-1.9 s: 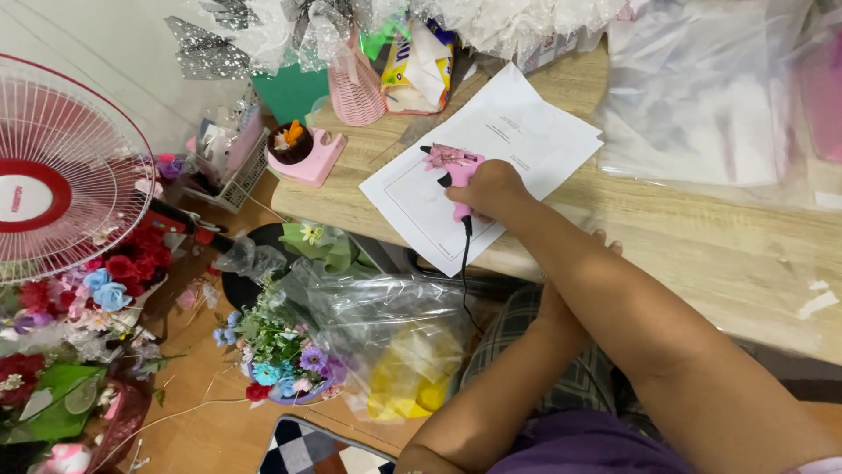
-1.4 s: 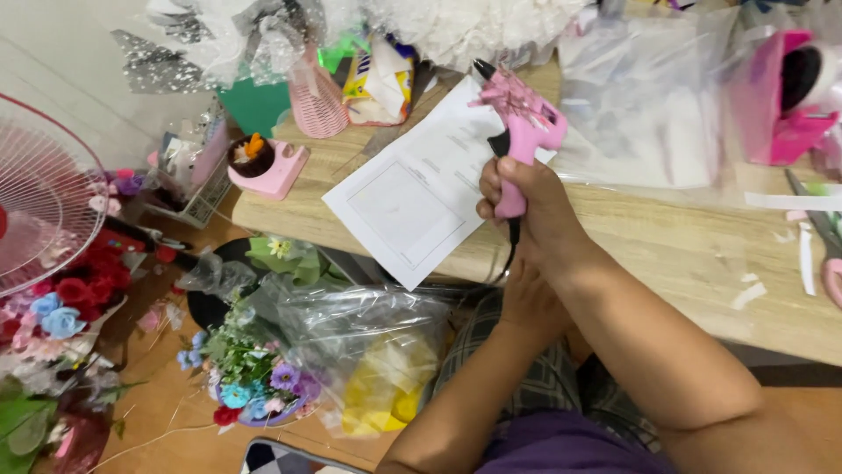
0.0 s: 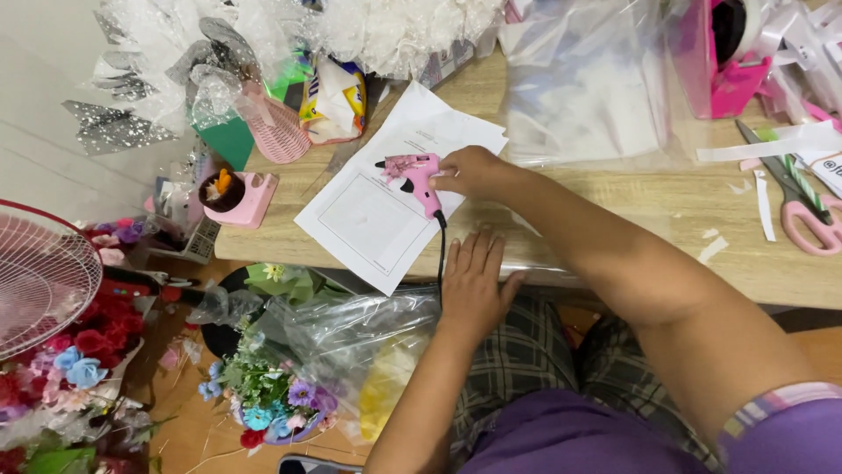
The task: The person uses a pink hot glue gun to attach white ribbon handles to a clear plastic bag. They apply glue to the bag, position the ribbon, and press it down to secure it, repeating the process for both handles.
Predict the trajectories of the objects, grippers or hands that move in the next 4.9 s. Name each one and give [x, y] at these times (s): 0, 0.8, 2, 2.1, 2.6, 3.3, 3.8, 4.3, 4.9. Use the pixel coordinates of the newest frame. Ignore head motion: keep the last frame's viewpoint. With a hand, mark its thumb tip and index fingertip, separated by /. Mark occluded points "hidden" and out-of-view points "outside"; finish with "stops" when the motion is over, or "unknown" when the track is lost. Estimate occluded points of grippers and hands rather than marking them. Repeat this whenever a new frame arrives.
pink hot glue gun: [420, 175] [430, 165] [625, 94] [659, 109] [687, 162] [662, 210] [634, 220] [628, 214] [627, 215]
left hand: [523, 275]/[501, 239] [469, 245]/[412, 213] [468, 247]/[418, 212] [463, 244]/[424, 212] [508, 277]/[506, 249] [533, 268]/[525, 232] [535, 272]/[525, 232] stops
right hand: [430, 183]/[443, 168] [548, 221]/[540, 200] [593, 123]/[610, 127] [621, 148]/[637, 150] [649, 197]/[666, 192] [637, 253]/[633, 251] [640, 253]/[641, 253] [615, 242]/[613, 223] [610, 246]/[620, 230]

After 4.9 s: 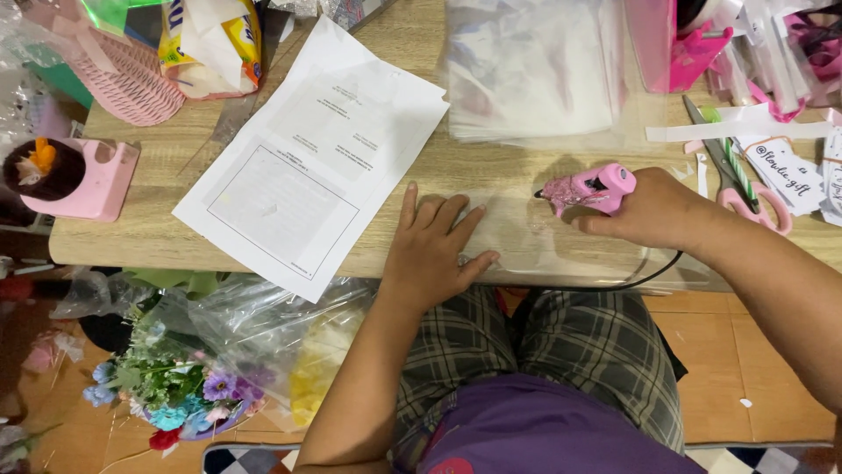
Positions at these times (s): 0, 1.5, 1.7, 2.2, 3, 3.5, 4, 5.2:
pink hot glue gun: [592, 190] [611, 199] [614, 193] [594, 193] [607, 191] [642, 192] stops
right hand: [571, 223]/[578, 201] [592, 237]/[632, 238] [601, 229]/[618, 226] [580, 226]/[582, 195] [588, 225]/[597, 218] [617, 223]/[620, 208] [612, 225]/[663, 234] [612, 226]/[668, 237]

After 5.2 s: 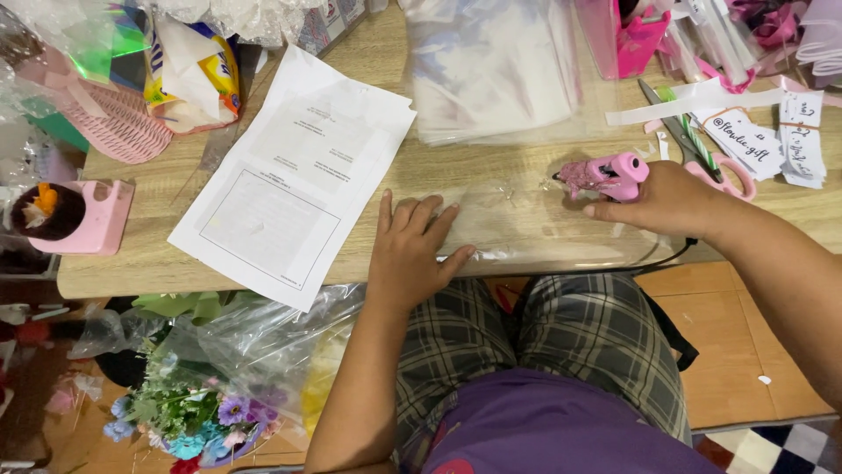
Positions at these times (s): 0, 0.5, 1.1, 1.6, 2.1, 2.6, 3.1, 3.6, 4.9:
pink hot glue gun: [606, 178] [603, 191] [628, 142] [505, 135] [493, 182] [455, 193] [394, 175] [276, 190] [278, 215]
long white ribbon strip: [695, 105] [695, 105] [695, 105] [695, 105] [695, 105] [695, 105] [695, 105] [695, 105] [670, 90]
left hand: [474, 246]/[455, 211] [472, 246]/[455, 209] [473, 245]/[456, 208] [454, 231]/[447, 211] [449, 218]/[440, 190] [456, 244]/[442, 236] [416, 229]/[407, 203] [276, 225]/[274, 236] [473, 261]/[482, 221]
right hand: [586, 212]/[641, 216] [584, 225]/[640, 224] [616, 188]/[632, 197] [506, 202]/[511, 163] [482, 221]/[510, 189] [446, 249]/[482, 192] [520, 286]/[542, 240] [520, 283]/[541, 239] [684, 102]/[682, 93]

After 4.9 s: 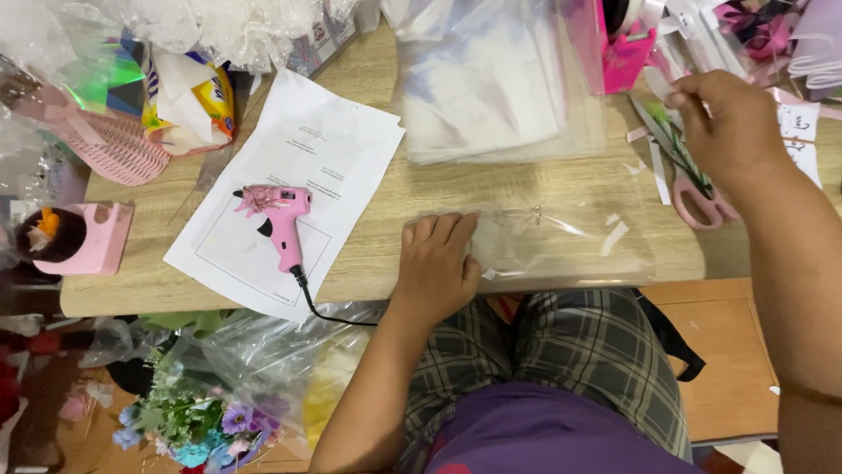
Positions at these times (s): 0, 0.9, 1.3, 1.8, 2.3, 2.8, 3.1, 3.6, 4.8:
long white ribbon strip: [662, 86] [497, 222] [496, 222] [497, 217] [501, 147] stops
left hand: [468, 258]/[476, 219] [464, 257]/[473, 225] [466, 256]/[481, 229] [484, 257]/[486, 234] [486, 258]/[491, 230] [485, 255]/[492, 230] [489, 254]/[491, 224] [487, 253]/[481, 222] [485, 254]/[481, 220]
right hand: [677, 98]/[675, 88] [506, 211]/[502, 212] [498, 208]/[499, 206] [503, 210]/[496, 202] [532, 220]/[502, 211] [523, 211]/[504, 213] [519, 211]/[505, 207] [497, 256]/[514, 205] [468, 283]/[506, 206]

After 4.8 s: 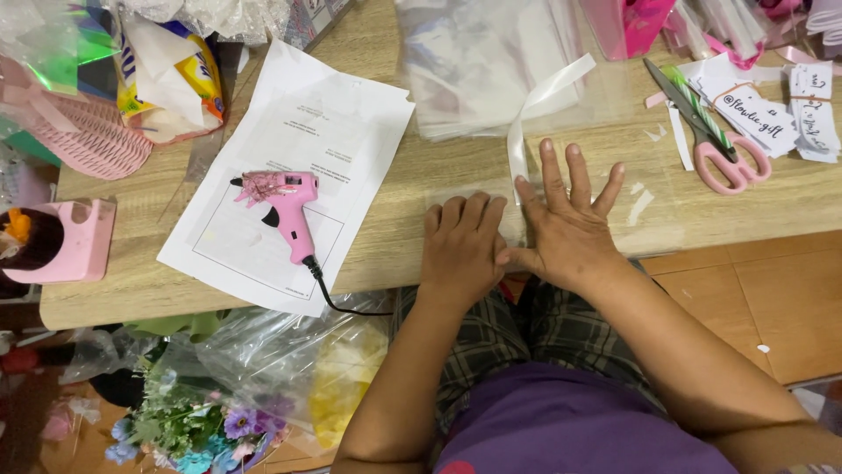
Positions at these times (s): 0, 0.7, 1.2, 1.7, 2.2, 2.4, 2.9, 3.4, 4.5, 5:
long white ribbon strip: [522, 116] [521, 101] [541, 145] [541, 132] [547, 123] [548, 132] [524, 140] [524, 136] [540, 121] [540, 121]
right hand: [489, 262]/[522, 181] [558, 87]/[569, 82] [594, 179]/[596, 167] [586, 155]/[572, 161] [589, 155]/[590, 150] [585, 159]/[583, 164] [560, 166]/[557, 170] [545, 165]/[553, 164] [535, 242]/[562, 175] [521, 245]/[557, 177]

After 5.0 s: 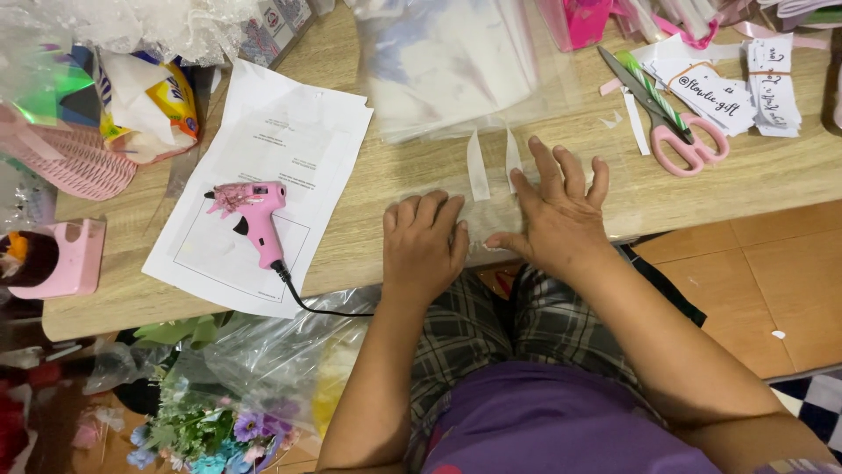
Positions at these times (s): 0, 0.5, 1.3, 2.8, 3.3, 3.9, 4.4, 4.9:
left hand: [463, 222]/[460, 200] [461, 221]/[459, 199] [496, 212]/[472, 177] [499, 214]/[486, 163] [499, 215]/[476, 191] [501, 217]/[479, 187] [497, 213]/[476, 179] [498, 214]/[476, 177]
right hand: [484, 243]/[518, 175] [481, 254]/[516, 165] [486, 241]/[512, 166] [499, 235]/[526, 162] [492, 229]/[519, 186] [494, 237]/[520, 169] [492, 246]/[526, 159] [490, 246]/[521, 168]

